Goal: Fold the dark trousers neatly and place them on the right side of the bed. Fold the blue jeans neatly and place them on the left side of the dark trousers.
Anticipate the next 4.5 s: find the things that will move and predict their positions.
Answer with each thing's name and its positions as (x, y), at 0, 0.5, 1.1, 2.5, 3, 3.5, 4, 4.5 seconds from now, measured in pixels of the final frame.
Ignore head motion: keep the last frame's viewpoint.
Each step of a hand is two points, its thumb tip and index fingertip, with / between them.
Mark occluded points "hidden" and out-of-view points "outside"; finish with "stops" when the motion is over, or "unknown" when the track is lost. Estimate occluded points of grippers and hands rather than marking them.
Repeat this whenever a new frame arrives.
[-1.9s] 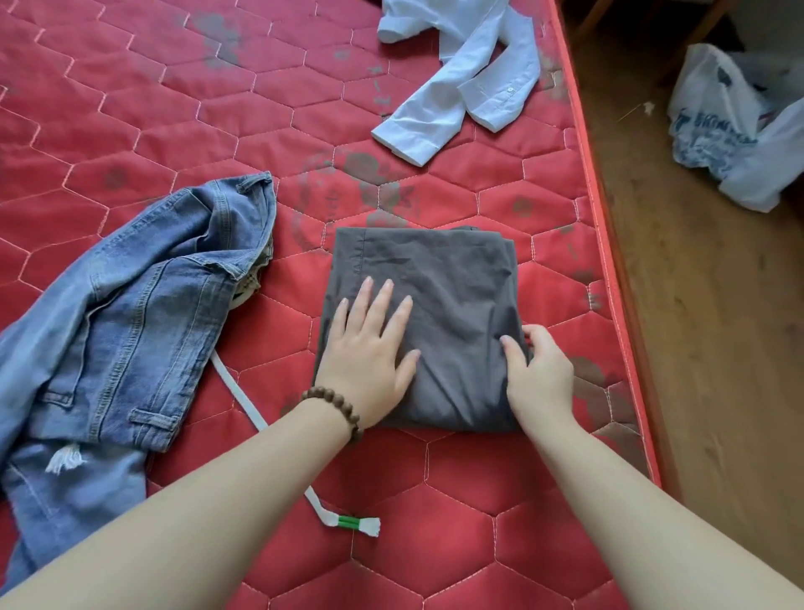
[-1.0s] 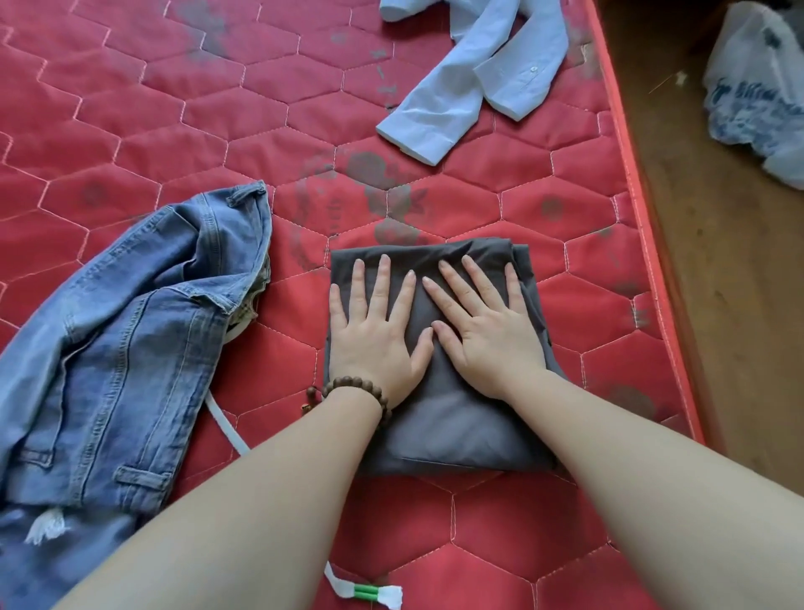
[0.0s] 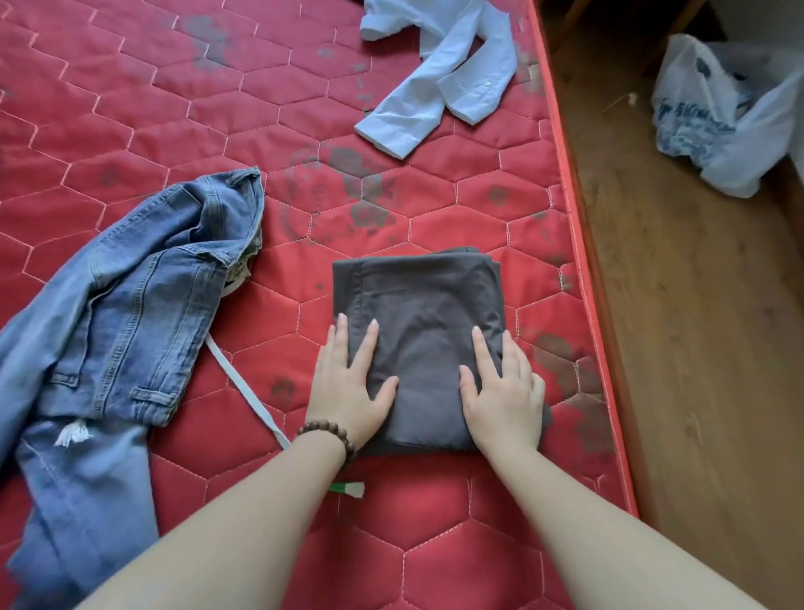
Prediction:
dark grey trousers: (425, 352) (495, 417) stops
blue jeans: (113, 365) (113, 365) (113, 365) (229, 409) (171, 511) outside hidden hidden
left hand: (394, 378)/(374, 321) (460, 447)/(434, 385) (455, 506)/(444, 435) (109, 398)/(124, 358) outside unknown
right hand: (464, 372)/(478, 334) (533, 437)/(553, 396) (471, 491)/(482, 442) (143, 403)/(156, 369) outside unknown

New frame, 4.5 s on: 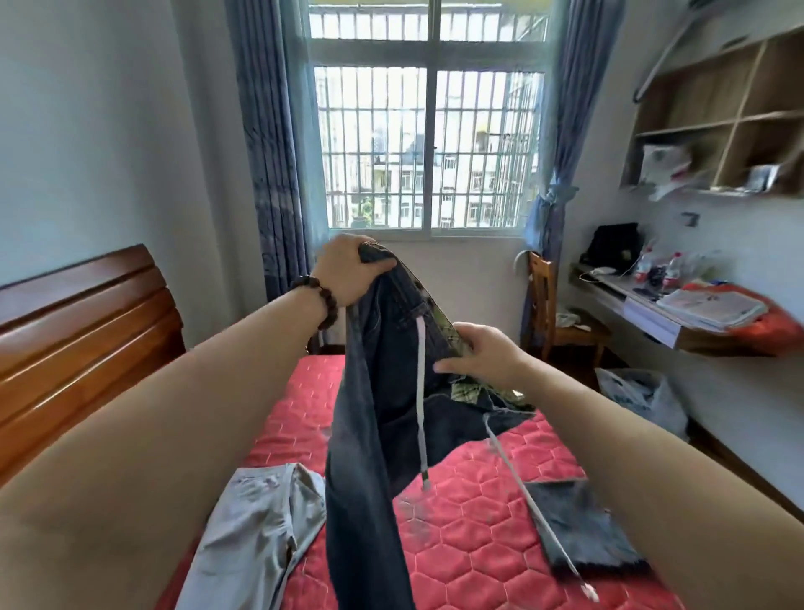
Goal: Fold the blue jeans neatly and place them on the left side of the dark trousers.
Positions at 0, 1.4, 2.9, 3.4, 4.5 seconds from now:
blue jeans: (383, 421) (434, 383) (409, 364) (383, 389) outside
left hand: (392, 258)/(387, 261) (308, 238)/(328, 258) (356, 218)/(360, 218) (324, 233)/(332, 226) (350, 376)/(352, 371)
right hand: (432, 370)/(438, 350) (548, 234)/(553, 234) (443, 216)/(448, 205) (432, 267)/(431, 257) (520, 407)/(512, 385)

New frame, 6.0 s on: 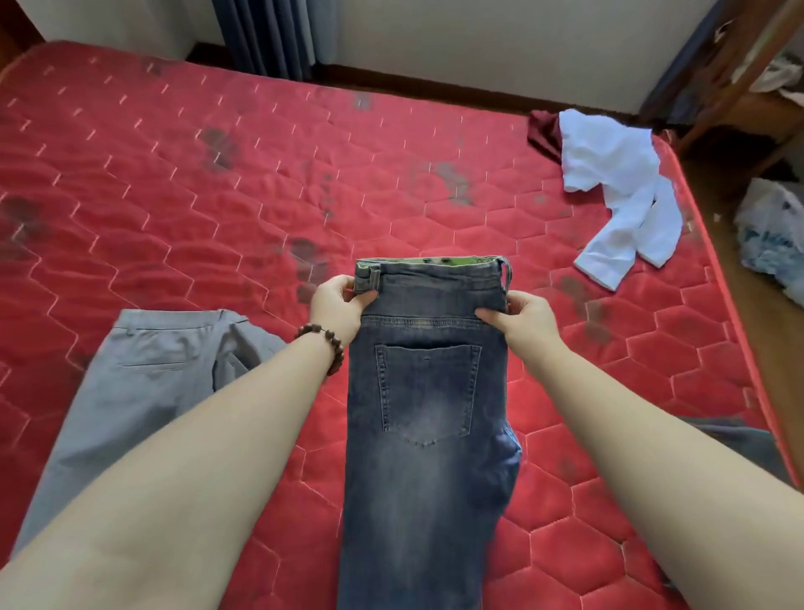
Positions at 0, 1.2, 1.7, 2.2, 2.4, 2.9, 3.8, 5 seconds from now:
blue jeans: (427, 459) (423, 452) (416, 487) (416, 487) (416, 487) (416, 487) (416, 487) (415, 500)
left hand: (373, 294)/(370, 292) (414, 354)/(404, 321) (406, 563)/(403, 513) outside outside outside outside outside
right hand: (475, 315)/(480, 305) (421, 348)/(428, 322) (415, 544)/(421, 503) outside outside outside outside outside

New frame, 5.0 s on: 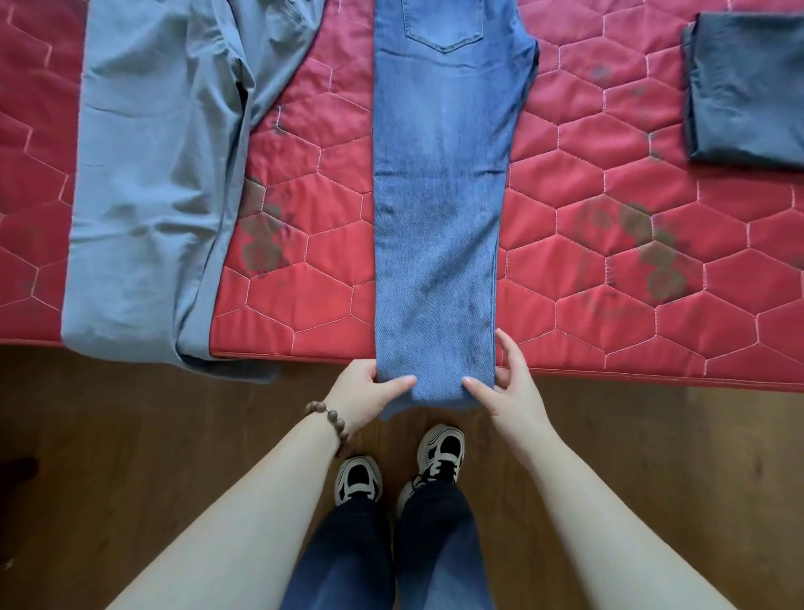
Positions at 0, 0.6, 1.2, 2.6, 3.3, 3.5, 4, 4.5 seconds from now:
blue jeans: (442, 170) (441, 186) (435, 181) (442, 86) (440, 92) (439, 78) (439, 66) (447, 66)
left hand: (413, 376)/(415, 374) (405, 430)/(409, 440) (358, 435)/(398, 416) outside (409, 14)/(399, 13) (404, 7)/outside (376, 10)/(388, 10) (359, 102)/(389, 137)
right hand: (462, 381)/(484, 335) (471, 439)/(462, 443) (499, 448)/(475, 437) outside (464, 6)/(470, 6) outside (477, 15)/(477, 27) (489, 98)/(480, 143)

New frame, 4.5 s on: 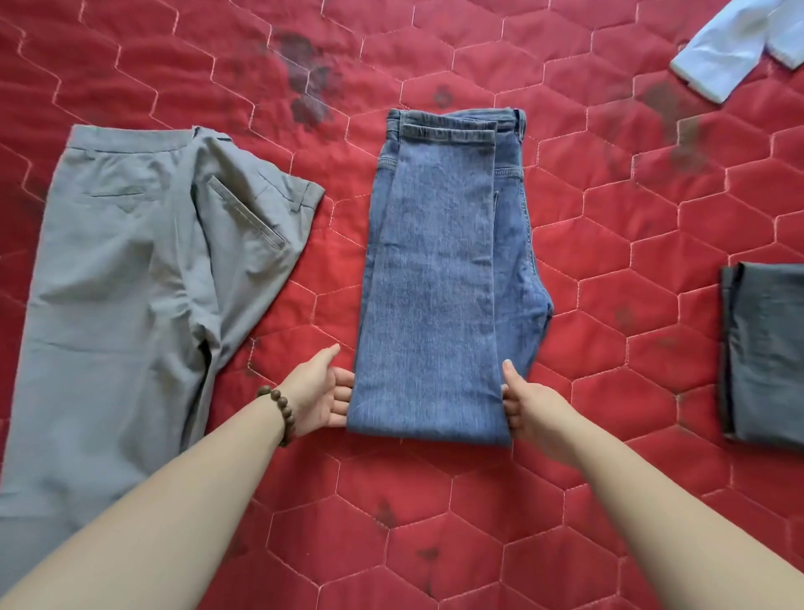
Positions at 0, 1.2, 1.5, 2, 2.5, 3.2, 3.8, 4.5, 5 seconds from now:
blue jeans: (443, 277) (443, 277) (443, 277) (443, 277) (443, 277) (443, 277) (445, 314) (444, 311) (450, 220)
left hand: (343, 347)/(375, 388) (426, 388)/(424, 349) (435, 303)/(433, 263) (441, 219)/(441, 180) (437, 220)/(436, 184) (419, 425)/(417, 378) (355, 350)/(398, 338) (365, 381)/(403, 347) (378, 231)/(384, 245)
right hand: (494, 360)/(480, 402) (434, 396)/(442, 360) (440, 310)/(449, 274) (449, 221)/(464, 185) (445, 220)/(461, 183) (430, 427)/(437, 385) (543, 380)/(496, 346) (523, 362)/(470, 353) (515, 250)/(504, 257)

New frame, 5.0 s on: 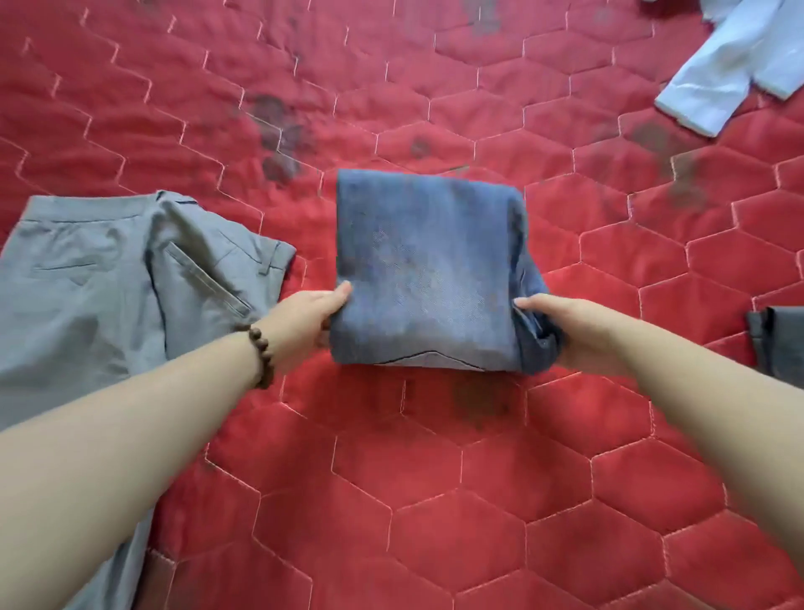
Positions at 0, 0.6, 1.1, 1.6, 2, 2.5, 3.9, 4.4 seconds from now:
blue jeans: (433, 273) (436, 308) (437, 332) (436, 340) (432, 332) stops
left hand: (352, 290)/(360, 305) (352, 328)/(371, 318) (342, 360)/(363, 358) (351, 285)/(357, 291) (342, 274)/(318, 246) (465, 390)/(452, 333) (436, 345)/(436, 292) (421, 309)/(412, 253)
right hand: (508, 305)/(495, 312) (526, 351)/(513, 346) (549, 379)/(537, 387) (508, 308)/(510, 315) (534, 285)/(531, 290) (529, 394)/(532, 392) (475, 350)/(461, 299) (438, 294)/(441, 248)

